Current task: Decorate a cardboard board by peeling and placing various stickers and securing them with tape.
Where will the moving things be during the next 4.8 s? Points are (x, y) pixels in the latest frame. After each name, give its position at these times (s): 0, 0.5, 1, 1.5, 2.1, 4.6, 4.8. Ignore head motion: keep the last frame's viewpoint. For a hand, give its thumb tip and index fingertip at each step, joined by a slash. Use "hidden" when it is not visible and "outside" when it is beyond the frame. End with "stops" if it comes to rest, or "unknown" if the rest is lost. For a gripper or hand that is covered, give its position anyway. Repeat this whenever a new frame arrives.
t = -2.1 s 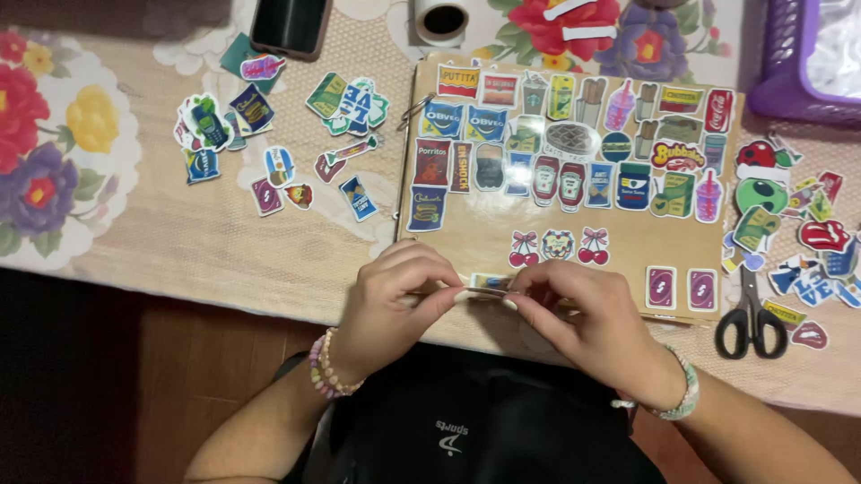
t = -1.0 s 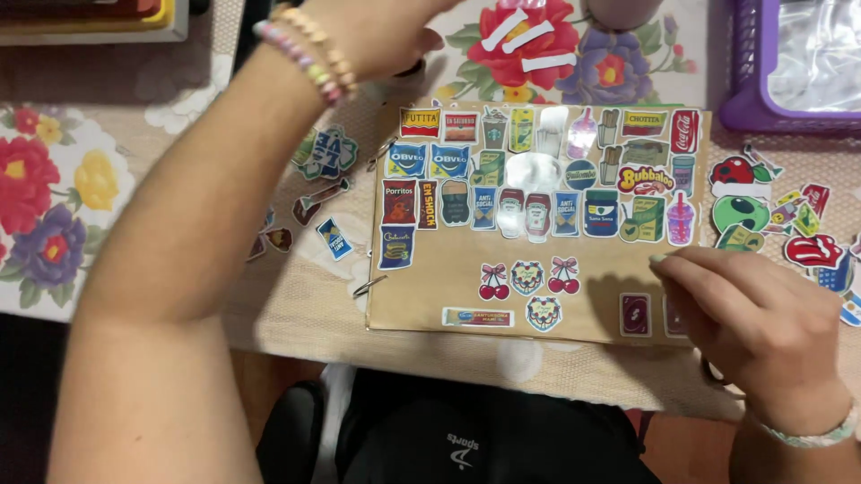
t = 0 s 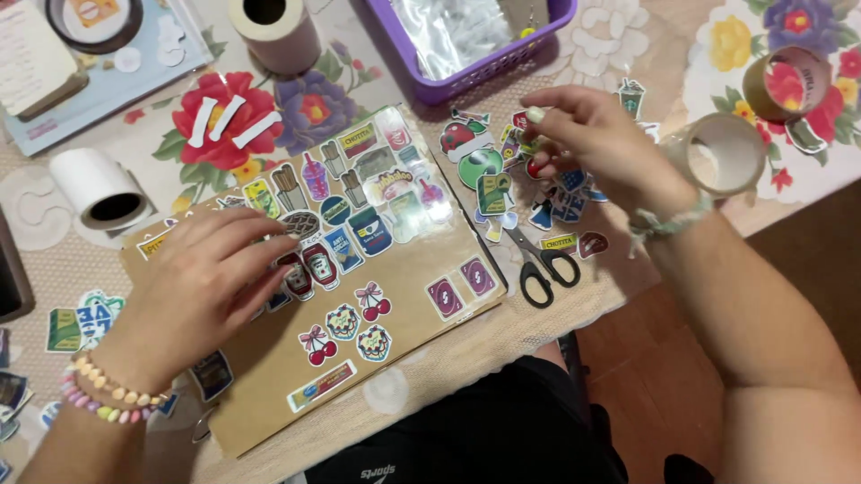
piece of clear tape: (525, 113) (499, 95) (474, 78) hidden hidden hidden hidden
left hand: (288, 274)/(293, 245) (251, 313)/(256, 286) (277, 310)/(283, 290) (350, 41)/(346, 20) outside unknown
right hand: (542, 113)/(534, 103) (574, 22)/(556, 43) (482, 75)/(484, 87) (428, 86)/(429, 65) (429, 88)/(436, 88) (430, 83)/(441, 81) (438, 86)/(437, 57)

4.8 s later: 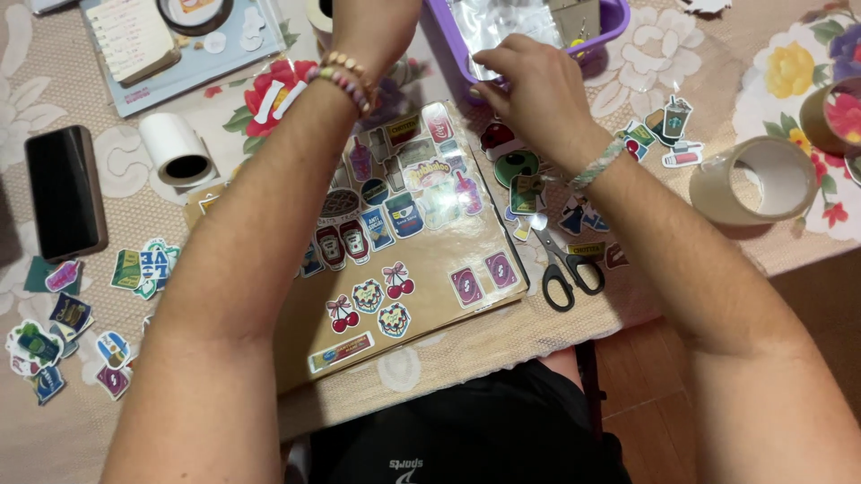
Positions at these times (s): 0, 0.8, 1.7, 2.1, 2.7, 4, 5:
black-handled scissors: (561, 263) (561, 263) (560, 258) (560, 257) (643, 267) (514, 308) (502, 304)
piece of clear tape: hidden (394, 225) (423, 272) (450, 283) (477, 264) (455, 245) (448, 250)
left hand: outside/(430, 7) (382, 268)/(362, 179) (400, 276)/(409, 272) (436, 285)/(441, 278) (464, 265)/(451, 270) (440, 251)/(437, 249) (433, 258)/(432, 255)
right hand: (476, 88)/(478, 61) (406, 214)/(414, 219) (543, 291)/(546, 257) (568, 299)/(565, 257) (630, 319)/(633, 297) (471, 346)/(503, 336) (465, 340)/(500, 333)

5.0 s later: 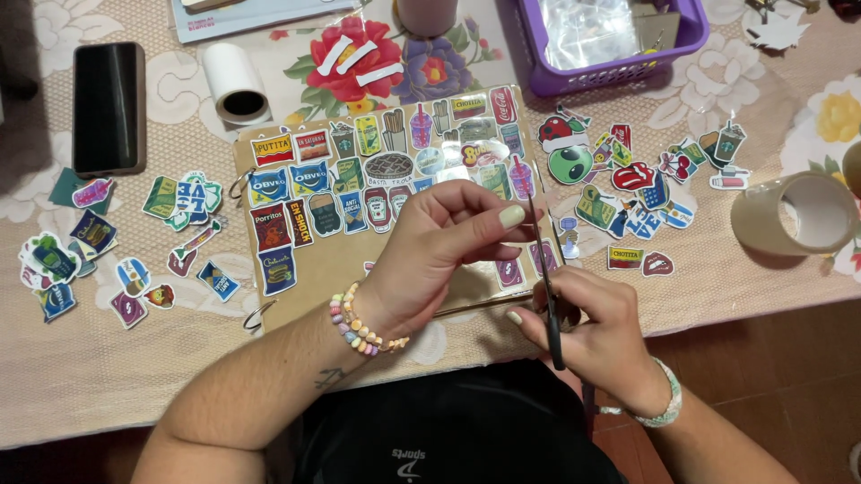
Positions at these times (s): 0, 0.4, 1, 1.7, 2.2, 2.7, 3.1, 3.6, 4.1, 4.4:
black-handled scissors: (548, 286) (541, 290) (615, 253) (606, 230) stops
piece of clear tape: (527, 214) (499, 242) (478, 239) (418, 268) (432, 263) (414, 302) (418, 291) (416, 283) (414, 304) (398, 294)
piece of clear tape: hidden (458, 138) (449, 167) hidden hidden (438, 475) (439, 415) (384, 183) (407, 208) hidden
left hand: (513, 219)/(508, 218) (489, 251)/(454, 148) (469, 247)/(442, 174) (410, 281)/(362, 210) (356, 314)/(337, 276) (406, 427)/(425, 452) (413, 380)/(409, 397) (415, 284)/(364, 188) (401, 307)/(408, 211) (252, 273)/(235, 215)
right hand: (511, 313)/(546, 311) (552, 311)/(557, 293) (622, 296)/(626, 238) (429, 271)/(438, 261) (443, 263)/(444, 265) (433, 296)/(427, 302) (437, 287)/(431, 288) (427, 286)/(426, 280) (439, 315)/(423, 301) (425, 309)/(414, 286)

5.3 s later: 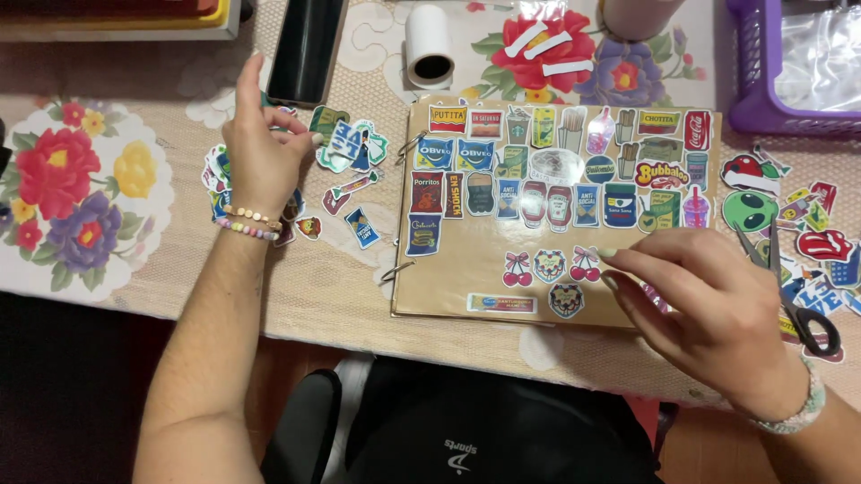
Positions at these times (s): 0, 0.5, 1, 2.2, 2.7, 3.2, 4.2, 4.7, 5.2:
green yerba mate packet sticker: (326, 125) (442, 240) (489, 300) (472, 315) (466, 240) (458, 235) (449, 239) (465, 239) (465, 239)
piece of clear tape: (600, 261) (524, 277) (489, 311) hidden hidden hidden hidden hidden hidden
piece of clear tape: hidden hidden (512, 417) (479, 390) hidden hidden (430, 272) (511, 286) (576, 278)
left hand: (308, 138)/(259, 56) (432, 316)/(436, 290) (502, 417)/(484, 340) (470, 389)/(464, 333) (429, 271)/(401, 220) (434, 274)/(420, 227) (400, 373)/(422, 268) (454, 408)/(504, 292) (507, 369)/(517, 261)
right hand: (615, 272)/(616, 257) (521, 321)/(541, 287) (527, 357)/(500, 318) (485, 376)/(476, 345) (487, 238)/(483, 222) (482, 230)/(479, 217) (471, 238)/(466, 235) (525, 276)/(522, 261) (589, 281)/(591, 283)

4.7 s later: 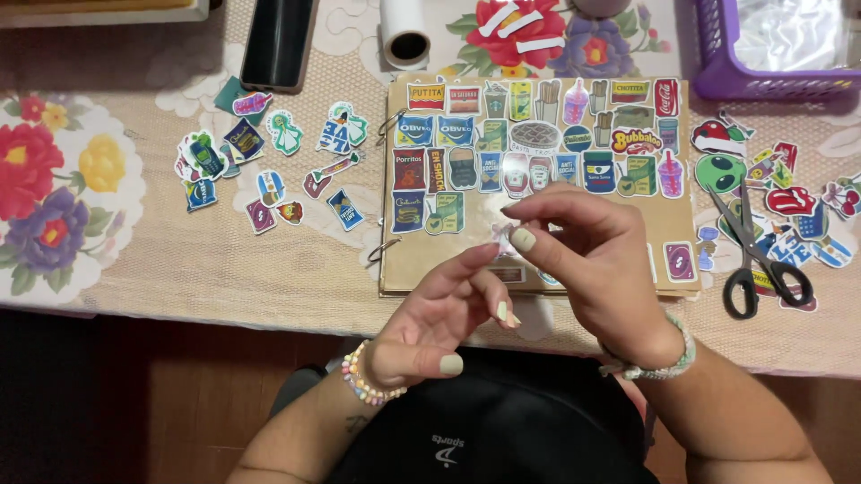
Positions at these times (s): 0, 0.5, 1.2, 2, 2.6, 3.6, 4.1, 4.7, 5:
piece of clear tape: (502, 242) (564, 233) (579, 283) (582, 288) (572, 304) (548, 264) (550, 264) (565, 295) (567, 289)
left hand: (453, 365)/(495, 249) (502, 325)/(505, 222) (566, 304)/(580, 306) (569, 285)/(592, 226) (562, 303)/(578, 238) (280, 145)/(280, 139) (492, 295)/(479, 286) (557, 293)/(560, 316) (555, 310)/(564, 304)
right hand: (515, 232)/(510, 219) (577, 235)/(578, 237) (587, 274)/(577, 271) (586, 286)/(593, 281) (625, 330)/(593, 306) (555, 264)/(558, 256) (563, 265)/(556, 256) (578, 284)/(569, 283) (579, 286)/(571, 283)

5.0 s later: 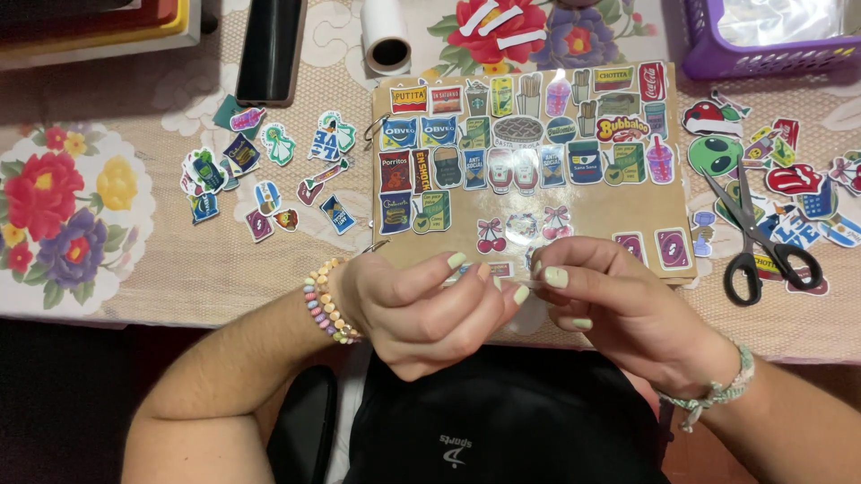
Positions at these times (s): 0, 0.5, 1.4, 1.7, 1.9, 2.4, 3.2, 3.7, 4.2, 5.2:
piece of clear tape: (530, 282) (530, 285) (535, 292) (534, 294) (536, 293) (540, 319) (518, 319) (525, 307) (521, 296) (515, 277)
left hand: (505, 303)/(516, 297) (504, 301)/(521, 304) (526, 298)/(528, 261) (521, 296)/(541, 229) (521, 294)/(540, 234) (520, 320)/(540, 278) (507, 317)/(519, 286) (487, 301)/(522, 303) (504, 302)/(506, 292) (240, 152)/(225, 141)
right hand: (550, 280)/(543, 277) (547, 281)/(542, 279) (550, 288)/(551, 288) (547, 293)/(550, 291) (549, 301)/(549, 295) (593, 337)/(566, 320) (558, 337)/(535, 323) (560, 329)/(551, 310) (531, 313)/(526, 294) (530, 284)/(516, 273)

